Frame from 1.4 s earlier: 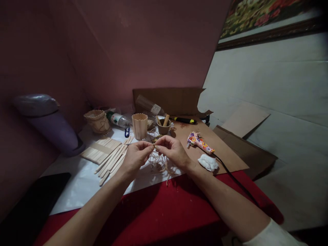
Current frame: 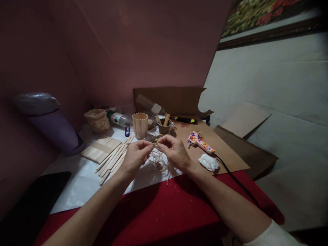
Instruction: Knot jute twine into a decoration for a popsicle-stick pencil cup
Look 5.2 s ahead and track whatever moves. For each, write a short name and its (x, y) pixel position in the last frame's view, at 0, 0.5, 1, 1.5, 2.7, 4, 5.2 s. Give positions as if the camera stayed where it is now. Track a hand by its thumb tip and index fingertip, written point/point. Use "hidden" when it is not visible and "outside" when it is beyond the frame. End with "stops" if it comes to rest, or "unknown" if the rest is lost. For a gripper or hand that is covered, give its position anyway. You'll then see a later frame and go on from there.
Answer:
jute twine: (158, 156) (159, 157) (159, 157) (159, 157) (158, 158) (155, 150) (159, 157)
left hand: (156, 144)/(154, 148) (157, 145)/(155, 149) (158, 145)/(155, 149) (157, 147)/(156, 148) (156, 146)/(154, 150) (144, 134)/(138, 138) (159, 144)/(154, 149)
right hand: (158, 145)/(157, 145) (157, 146)/(156, 145) (157, 146)/(156, 146) (157, 147)/(155, 146) (155, 148)/(154, 145) (211, 104)/(216, 111) (156, 150)/(158, 153)

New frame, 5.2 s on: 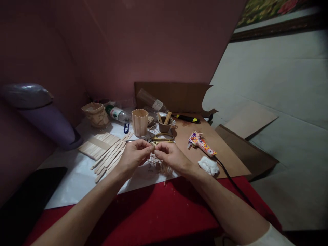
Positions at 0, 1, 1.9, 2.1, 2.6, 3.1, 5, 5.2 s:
left hand: (157, 146)/(152, 150) (156, 147)/(154, 150) (157, 151)/(157, 149) (155, 150)/(155, 150) (157, 148)/(156, 147) (160, 153)/(155, 144) (154, 148)/(151, 150) (154, 147)/(151, 150)

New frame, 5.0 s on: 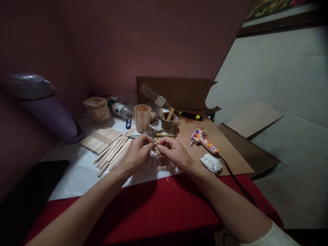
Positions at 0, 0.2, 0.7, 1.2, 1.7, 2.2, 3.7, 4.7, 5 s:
jute twine: (158, 155) (157, 156) (158, 155) (158, 156) (158, 156) (158, 156) (159, 156) (171, 153) (163, 154)
left hand: (157, 143)/(154, 145) (157, 143)/(154, 145) (159, 142)/(154, 146) (158, 143)/(156, 146) (160, 144)/(158, 147) (159, 146)/(158, 145) (158, 146)/(158, 145) (176, 172)/(175, 178) (164, 145)/(161, 145)
right hand: (156, 146)/(157, 148) (156, 146)/(157, 147) (159, 143)/(158, 148) (157, 144)/(158, 148) (157, 146)/(158, 149) (155, 146)/(159, 149) (158, 145)/(161, 150) (175, 127)/(177, 131) (163, 135)/(164, 140)

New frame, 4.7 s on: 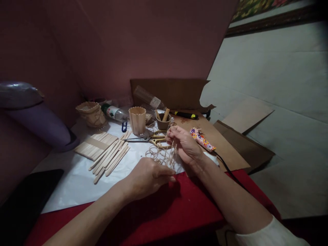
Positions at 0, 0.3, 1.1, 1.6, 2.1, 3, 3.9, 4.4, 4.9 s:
jute twine: (167, 154) (160, 156) (158, 157) (155, 157) (156, 157) (157, 157) (151, 153) (155, 156) (156, 157)
left hand: (173, 174)/(173, 179) (160, 147)/(157, 148) (154, 141)/(155, 139) (156, 146)/(156, 146) (156, 145)/(153, 148) (157, 146)/(152, 150) (145, 138)/(143, 142) (146, 138)/(141, 141) (155, 142)/(152, 147)
right hand: (169, 128)/(172, 133) (159, 137)/(160, 142) (156, 140)/(159, 145) (155, 146)/(155, 150) (154, 145)/(156, 152) (158, 146)/(158, 149) (155, 158)/(153, 160) (180, 129)/(174, 120) (155, 145)/(152, 150)

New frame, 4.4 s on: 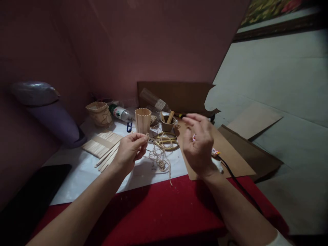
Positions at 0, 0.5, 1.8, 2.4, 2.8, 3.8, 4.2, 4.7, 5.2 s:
jute twine: (159, 156) (161, 158) (160, 159) (165, 154) (161, 159) (159, 160) (161, 161) (157, 160) (154, 164)
left hand: (152, 138)/(146, 141) (160, 142)/(157, 147) (159, 147)/(158, 147) (168, 168)/(171, 172) (154, 139)/(155, 141) (160, 147)/(157, 151) (159, 147)/(154, 151) (156, 147)/(153, 148) (152, 144)/(148, 146)
right hand: (185, 131)/(179, 122) (160, 146)/(156, 150) (159, 148)/(163, 155) (170, 137)/(172, 141) (161, 142)/(165, 148) (160, 150)/(160, 155) (163, 146)/(163, 151) (159, 152)/(159, 158) (163, 191)/(157, 194)

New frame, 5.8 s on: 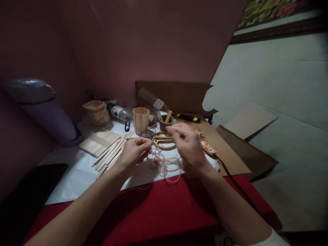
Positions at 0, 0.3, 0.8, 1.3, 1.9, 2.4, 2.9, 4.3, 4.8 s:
left hand: (155, 141)/(151, 146) (159, 143)/(155, 148) (159, 144)/(155, 148) (155, 146)/(154, 149) (164, 154)/(159, 162) (159, 142)/(157, 140) (158, 146)/(158, 148) (156, 146)/(149, 151) (158, 146)/(151, 150)
right hand: (169, 130)/(166, 133) (154, 145)/(153, 149) (156, 145)/(160, 151) (156, 146)/(161, 152) (159, 141)/(168, 149) (158, 141)/(162, 148) (157, 144)/(160, 151) (161, 148)/(161, 150) (159, 143)/(163, 150)

